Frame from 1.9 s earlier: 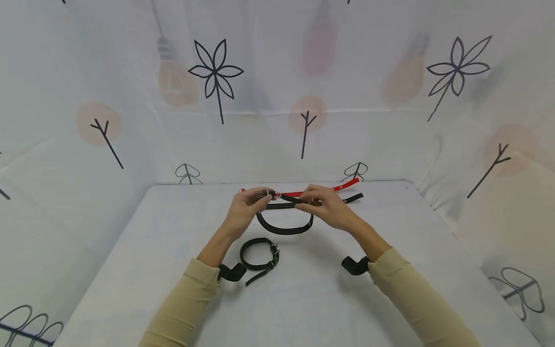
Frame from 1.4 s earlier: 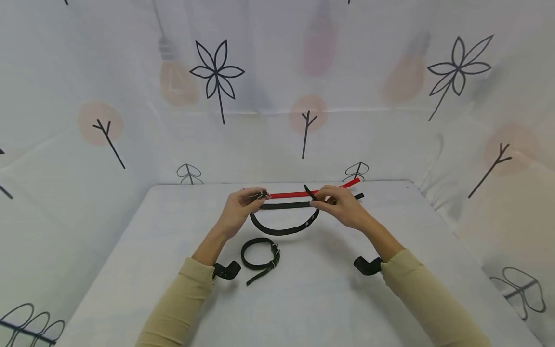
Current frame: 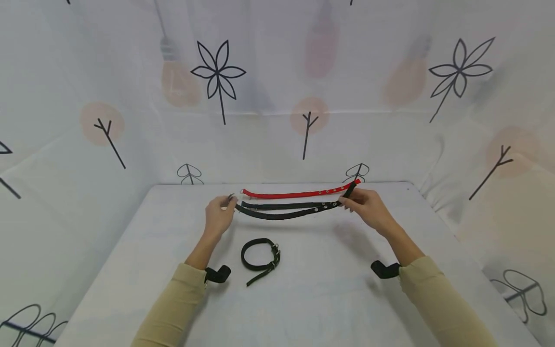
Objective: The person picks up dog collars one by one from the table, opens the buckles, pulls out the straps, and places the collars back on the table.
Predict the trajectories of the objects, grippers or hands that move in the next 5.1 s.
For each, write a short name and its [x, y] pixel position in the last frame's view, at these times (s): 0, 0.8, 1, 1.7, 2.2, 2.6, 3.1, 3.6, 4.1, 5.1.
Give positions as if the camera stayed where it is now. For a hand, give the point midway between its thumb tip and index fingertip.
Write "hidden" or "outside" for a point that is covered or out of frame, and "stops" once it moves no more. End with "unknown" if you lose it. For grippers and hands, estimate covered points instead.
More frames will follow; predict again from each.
black dog collar: [290, 215] [303, 207] [304, 207] [305, 210] [306, 212] stops
dark green dog collar: [261, 256] [261, 256] [261, 256] [261, 256] [261, 256] [261, 256] [261, 256] [261, 256] [261, 257] [272, 236]
left hand: [243, 198] [249, 209] [251, 210] [253, 213] [251, 212] [243, 212] [244, 221] [256, 236] [259, 243] [267, 227]
right hand: [348, 201] [365, 198] [365, 200] [359, 203] [361, 205] [372, 206] [365, 210] [331, 225] [292, 252] [294, 231]

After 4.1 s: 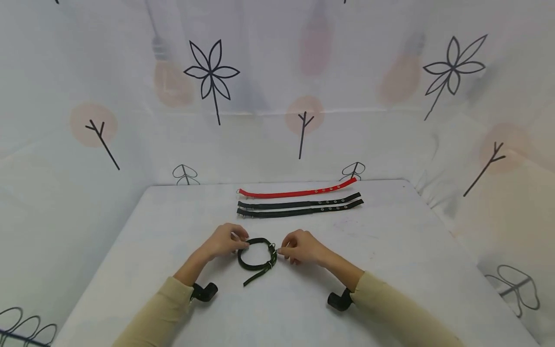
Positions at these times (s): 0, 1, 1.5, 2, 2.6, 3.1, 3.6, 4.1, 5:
dark green dog collar: [258, 256] [268, 236] [279, 227] [282, 221] [285, 225] [283, 220] [288, 218] [294, 212] [292, 213]
left hand: [255, 243] [263, 227] [273, 224] [278, 223] [283, 224] [284, 221] [301, 235] [285, 217] [287, 217]
right hand: [288, 252] [290, 231] [298, 217] [303, 216] [303, 218] [305, 214] [301, 221] [311, 217] [312, 217]

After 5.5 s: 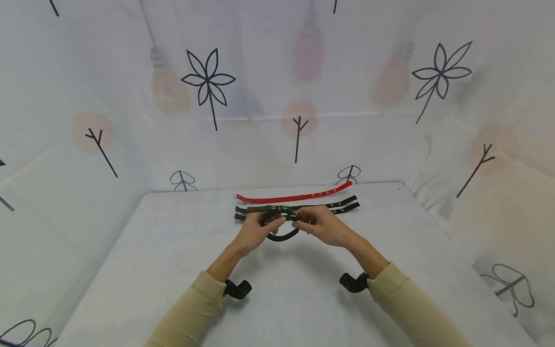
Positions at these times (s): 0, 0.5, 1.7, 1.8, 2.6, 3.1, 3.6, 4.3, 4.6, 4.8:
left hand: [291, 220] [289, 219] [290, 215] [290, 217] [290, 217] [288, 216] [287, 218] [280, 215] stops
right hand: [301, 226] [297, 221] [300, 216] [299, 218] [297, 215] [300, 214] [300, 214] [301, 208] [306, 202] [305, 199]

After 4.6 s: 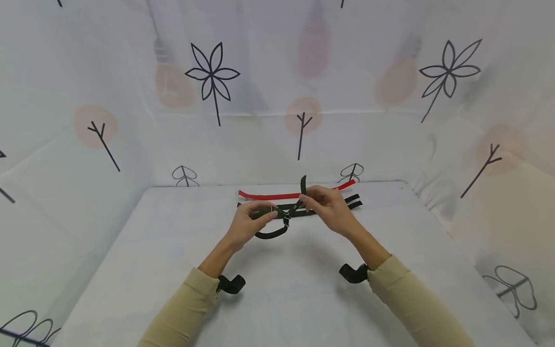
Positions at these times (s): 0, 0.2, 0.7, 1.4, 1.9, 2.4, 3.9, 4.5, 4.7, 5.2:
left hand: [282, 212] [283, 213] [292, 215] [293, 218] [295, 221] [295, 223] [294, 213] [300, 223] [292, 215] [286, 205]
right hand: [309, 200] [309, 197] [307, 198] [298, 210] [297, 211] [296, 211] [299, 205] [291, 204] [293, 201] [294, 213]

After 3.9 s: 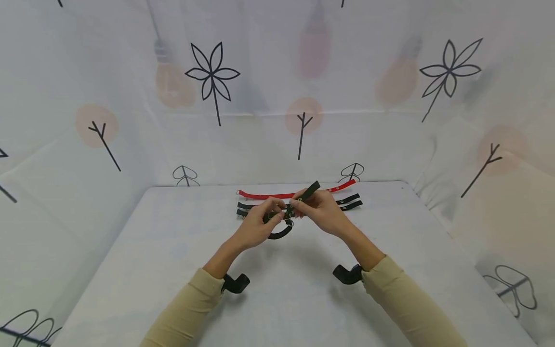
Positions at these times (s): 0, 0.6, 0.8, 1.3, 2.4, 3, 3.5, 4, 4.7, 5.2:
dark green dog collar: [280, 221] [283, 225] [278, 223] [276, 217] [284, 221] [283, 224] [282, 227] [284, 232] [285, 235] [285, 239]
left hand: [294, 213] [300, 223] [292, 215] [286, 205] [286, 207] [285, 207] [280, 208] [283, 208] [285, 209] [280, 208]
right hand: [299, 205] [291, 204] [293, 201] [294, 213] [297, 210] [302, 214] [303, 215] [299, 215] [300, 217] [307, 216]

